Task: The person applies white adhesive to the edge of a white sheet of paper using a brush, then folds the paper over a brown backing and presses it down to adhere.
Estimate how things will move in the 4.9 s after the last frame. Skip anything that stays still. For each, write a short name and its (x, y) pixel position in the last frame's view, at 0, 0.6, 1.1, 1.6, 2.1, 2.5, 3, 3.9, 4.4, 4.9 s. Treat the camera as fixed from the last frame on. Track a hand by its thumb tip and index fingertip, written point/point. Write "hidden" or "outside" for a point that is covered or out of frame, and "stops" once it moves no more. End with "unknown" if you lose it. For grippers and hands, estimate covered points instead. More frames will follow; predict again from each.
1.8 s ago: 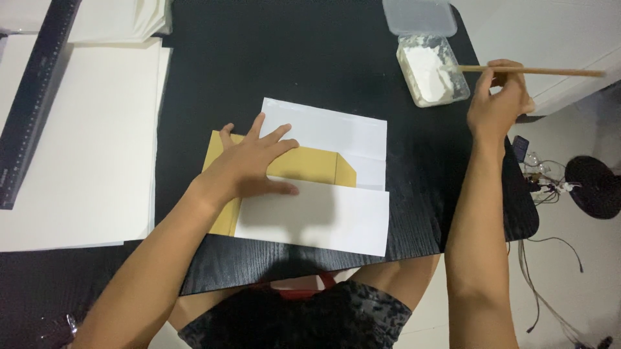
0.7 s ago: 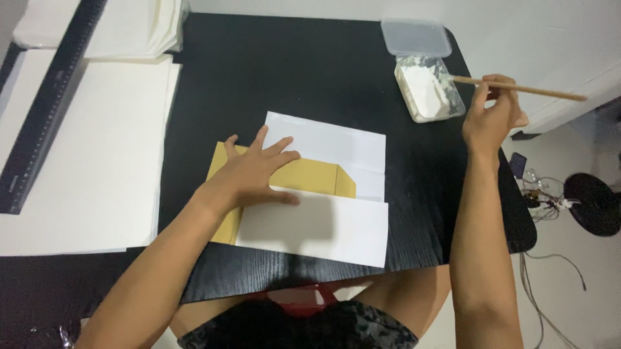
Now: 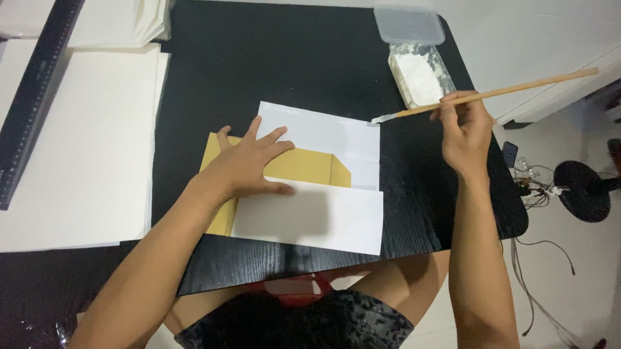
long wooden glue brush: (485, 95) (479, 99) (499, 94) (482, 83) (403, 74) (401, 83) (423, 82) (369, 84) (372, 94) (413, 101)
right hand: (448, 100)/(443, 101) (440, 105)/(435, 104) (461, 98)/(457, 98) (439, 89)/(434, 90) (370, 89)/(365, 86) (366, 94)/(363, 92) (386, 89)/(383, 92) (338, 85)/(337, 87) (343, 99)/(344, 98) (382, 106)/(382, 105)

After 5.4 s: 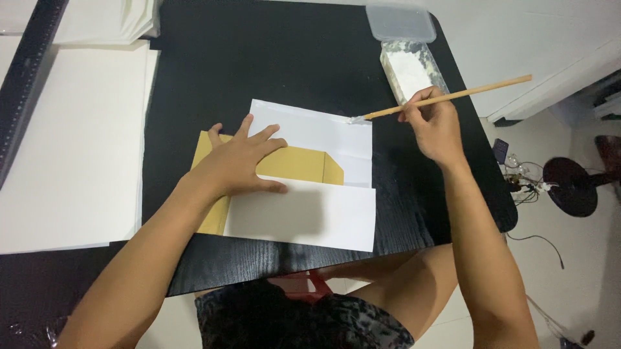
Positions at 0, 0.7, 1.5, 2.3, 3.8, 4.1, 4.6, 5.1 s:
long wooden glue brush: (441, 98) (472, 96) (461, 98) (377, 50) (258, 33) (278, 32) (285, 27) (295, 32)
right hand: (406, 106)/(406, 103) (437, 100)/(436, 99) (424, 106)/(423, 106) (340, 70)/(340, 77) (243, 57)/(252, 70) (273, 53)/(274, 63) (270, 48)/(275, 58) (266, 53)/(275, 70)

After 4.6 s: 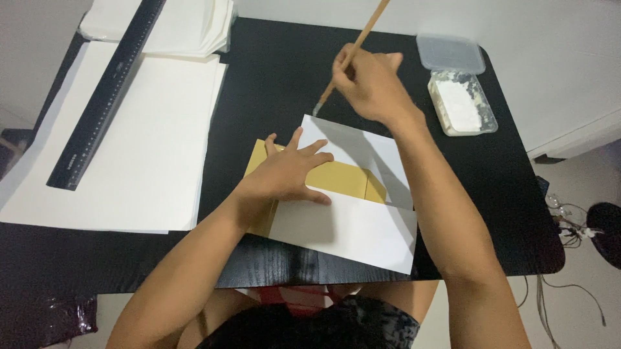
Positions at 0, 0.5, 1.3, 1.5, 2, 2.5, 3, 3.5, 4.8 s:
long wooden glue brush: (353, 51) (363, 56) (379, 66) (372, 69) (374, 62) (376, 54) (371, 62) (407, 84) (360, 62)
right hand: (336, 68)/(339, 78) (333, 73)/(338, 89) (350, 80)/(357, 98) (343, 84)/(343, 95) (349, 82)/(351, 90) (350, 78)/(348, 84) (343, 80)/(338, 86) (379, 99)/(373, 105) (328, 79)/(332, 92)

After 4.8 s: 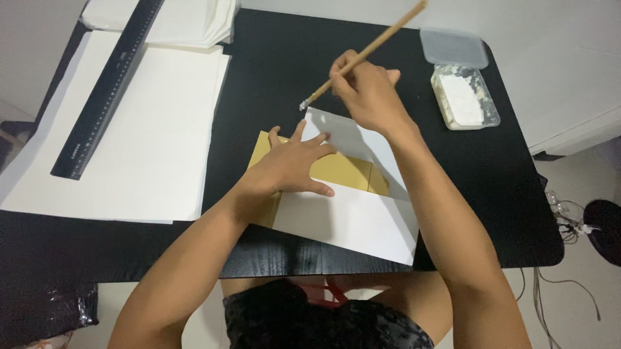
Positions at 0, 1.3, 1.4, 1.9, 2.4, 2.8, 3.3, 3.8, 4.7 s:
long wooden glue brush: (364, 54) (423, 101) (415, 102) (409, 93) (395, 102) (427, 101) (457, 98) (515, 97) (538, 110)
right hand: (331, 71)/(334, 84) (390, 104)/(386, 105) (382, 105)/(379, 107) (378, 96)/(376, 99) (365, 105)/(365, 107) (391, 109)/(390, 110) (423, 114)/(418, 115) (476, 103)/(470, 110) (513, 109)/(511, 108)

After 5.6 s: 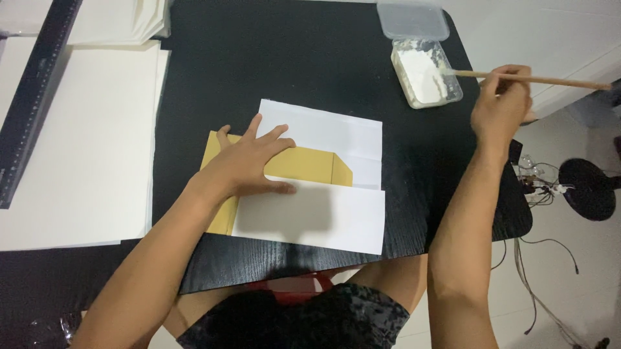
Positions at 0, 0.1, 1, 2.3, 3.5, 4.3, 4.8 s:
long wooden glue brush: (525, 79) (526, 77) (435, 101) (389, 80) (411, 95) (477, 100) (429, 94)
right hand: (498, 73)/(498, 73) (500, 72)/(497, 75) (404, 104)/(398, 104) (358, 78)/(355, 88) (381, 101)/(376, 97) (435, 106)/(432, 104) (395, 101)/(394, 104)

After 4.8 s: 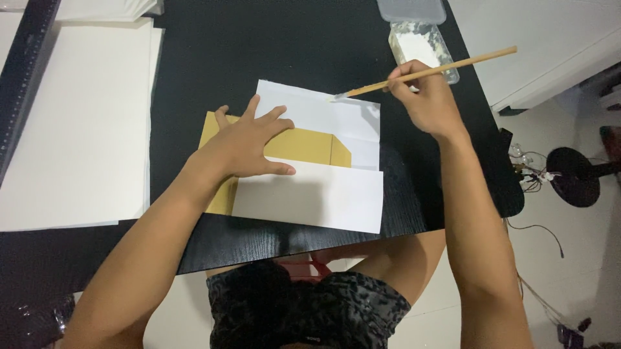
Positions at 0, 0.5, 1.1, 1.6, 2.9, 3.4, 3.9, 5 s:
long wooden glue brush: (424, 73) (482, 75) (395, 32) (324, 29) (467, 61) (456, 54) (444, 45) (271, 29)
right hand: (391, 80)/(389, 83) (439, 82)/(438, 90) (379, 57)/(380, 63) (317, 57)/(318, 54) (426, 79)/(423, 86) (418, 69)/(412, 74) (423, 62)/(420, 74) (264, 49)/(266, 55)

